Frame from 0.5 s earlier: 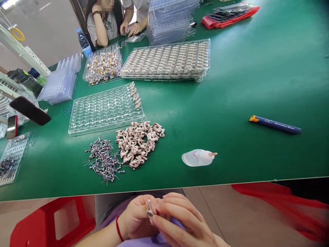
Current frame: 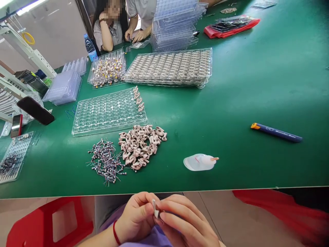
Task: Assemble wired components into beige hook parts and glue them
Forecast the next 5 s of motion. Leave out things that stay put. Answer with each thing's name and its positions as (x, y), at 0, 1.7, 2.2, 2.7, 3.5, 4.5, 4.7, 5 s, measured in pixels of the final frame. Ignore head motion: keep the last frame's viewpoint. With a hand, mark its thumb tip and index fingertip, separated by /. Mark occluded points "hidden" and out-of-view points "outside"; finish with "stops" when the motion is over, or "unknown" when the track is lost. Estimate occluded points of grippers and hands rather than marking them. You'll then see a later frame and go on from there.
beige hook part: (156, 210) (138, 112) stops
small wired component: hidden hidden hidden hidden hidden (173, 171) (171, 168) (167, 164)
right hand: (168, 217)/(160, 219) (179, 179)/(171, 176) (178, 176)/(170, 174) (167, 167)/(162, 163) (154, 155)/(151, 153) (176, 177)/(175, 174) (174, 174)/(172, 170) (170, 170)/(169, 166)

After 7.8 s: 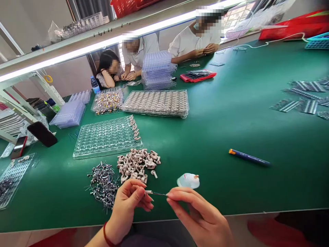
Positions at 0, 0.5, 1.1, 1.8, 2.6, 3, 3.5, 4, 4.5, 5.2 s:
beige hook part: (148, 192) (146, 195) (151, 201) (150, 203) (154, 208) (154, 212) (156, 214) (157, 218) (158, 222) (159, 223)
small wired component: (164, 195) (162, 197) (160, 201) (160, 205) (161, 209) (162, 213) (164, 216) (163, 218) (162, 222) (162, 224)
left hand: (145, 188)/(146, 189) (142, 187)/(143, 195) (155, 209)/(151, 199) (155, 211)/(149, 203) (159, 217)/(152, 207) (157, 218)/(154, 211) (157, 218)/(158, 216) (155, 224)/(159, 218) (162, 226)/(165, 230) (163, 228)/(165, 228)
right hand: (171, 202)/(171, 202) (170, 203)/(165, 204) (166, 205)/(164, 207) (163, 206)/(163, 208) (162, 209)/(164, 213) (163, 219)/(163, 216) (165, 218)/(164, 219) (165, 219)/(161, 222) (166, 223)/(160, 223) (163, 224)/(160, 226)

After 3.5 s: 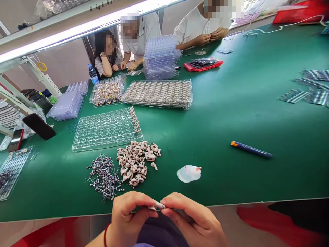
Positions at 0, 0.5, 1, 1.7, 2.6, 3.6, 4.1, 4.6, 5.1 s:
beige hook part: (156, 205) (157, 209) (158, 212) (159, 213) (146, 201) stops
small wired component: (163, 207) (163, 209) (161, 212) (162, 214) hidden hidden hidden hidden hidden
translucent glue bottle: (189, 174) (189, 174) (189, 174) (189, 174) (192, 188) (186, 225) (184, 221) (184, 221) (188, 223)
left hand: (156, 208)/(158, 207) (154, 214)/(159, 209) (161, 216)/(164, 219) (162, 218)/(164, 217) (143, 205)/(147, 202) stops
right hand: (165, 209)/(163, 210) (165, 210)/(161, 212) (166, 213)/(160, 213) (163, 214)/(159, 217) (183, 192)/(183, 176) (182, 229)/(178, 211) (180, 224)/(178, 209) (181, 222)/(179, 208) (184, 226)/(182, 209)

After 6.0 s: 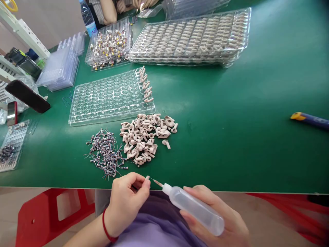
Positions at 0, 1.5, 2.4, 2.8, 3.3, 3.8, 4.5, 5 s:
beige hook part: (147, 179) (149, 203) (150, 198) (151, 197) (151, 197) (150, 198) (153, 206) (156, 205)
translucent glue bottle: (194, 208) (205, 159) stops
left hand: (148, 181)/(149, 188) (151, 201)/(149, 208) (151, 196)/(152, 202) (152, 195)/(153, 201) (153, 195)/(154, 199) (152, 195)/(153, 200) (157, 210)/(154, 210) (151, 209)/(160, 205)

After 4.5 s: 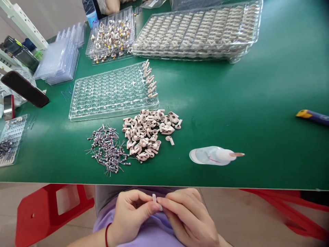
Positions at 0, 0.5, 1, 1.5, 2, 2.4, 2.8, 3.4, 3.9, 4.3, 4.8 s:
beige hook part: (156, 201) (159, 201) (163, 203) (153, 189) (154, 188) (154, 137) (148, 96) (147, 100) stops
small wired component: hidden hidden hidden hidden hidden hidden hidden hidden hidden (114, 131) (150, 184)
left hand: (161, 205)/(157, 205) (155, 205)/(164, 201) (155, 209)/(170, 204) (155, 193)/(154, 191) (156, 186)/(151, 185) (152, 138)/(147, 141) (144, 96)/(146, 99) (116, 114)/(117, 117) (110, 130)/(111, 132) (114, 128)/(116, 131) (153, 186)/(142, 172)
right hand: (168, 202)/(159, 202) (172, 204)/(162, 205) (170, 204)/(161, 204) (173, 199)/(165, 199) (165, 191)/(161, 193) (184, 178)/(179, 173) (220, 170)/(219, 166) (188, 178)/(181, 175) (158, 154)/(152, 154) (154, 160)/(144, 158) (158, 184)/(148, 186)

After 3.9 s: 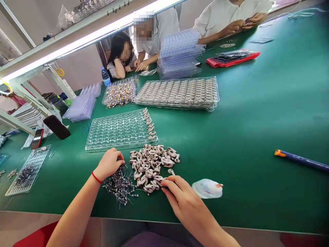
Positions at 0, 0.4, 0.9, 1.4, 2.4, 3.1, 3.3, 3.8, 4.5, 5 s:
beige hook part: hidden hidden hidden hidden hidden (158, 198) (159, 199) (160, 200) (161, 203) (167, 209)
small wired component: hidden (127, 162) (161, 216) (182, 205) (181, 200) (177, 207) (177, 208) stops
left hand: (123, 161)/(124, 163) (127, 159)/(129, 162) (164, 218)/(154, 203) (162, 186)/(161, 183) (145, 173)/(152, 176) (158, 200)/(154, 196) (159, 201)/(155, 197) (159, 202)/(156, 198) (161, 206)/(157, 202) (167, 214)/(164, 207)
right hand: (167, 186)/(161, 186) (163, 191)/(154, 188) (169, 216)/(159, 216) (190, 209)/(186, 207) (186, 205)/(183, 203) (183, 211)/(180, 209) (184, 213)/(182, 211) (185, 214)/(182, 213) stops

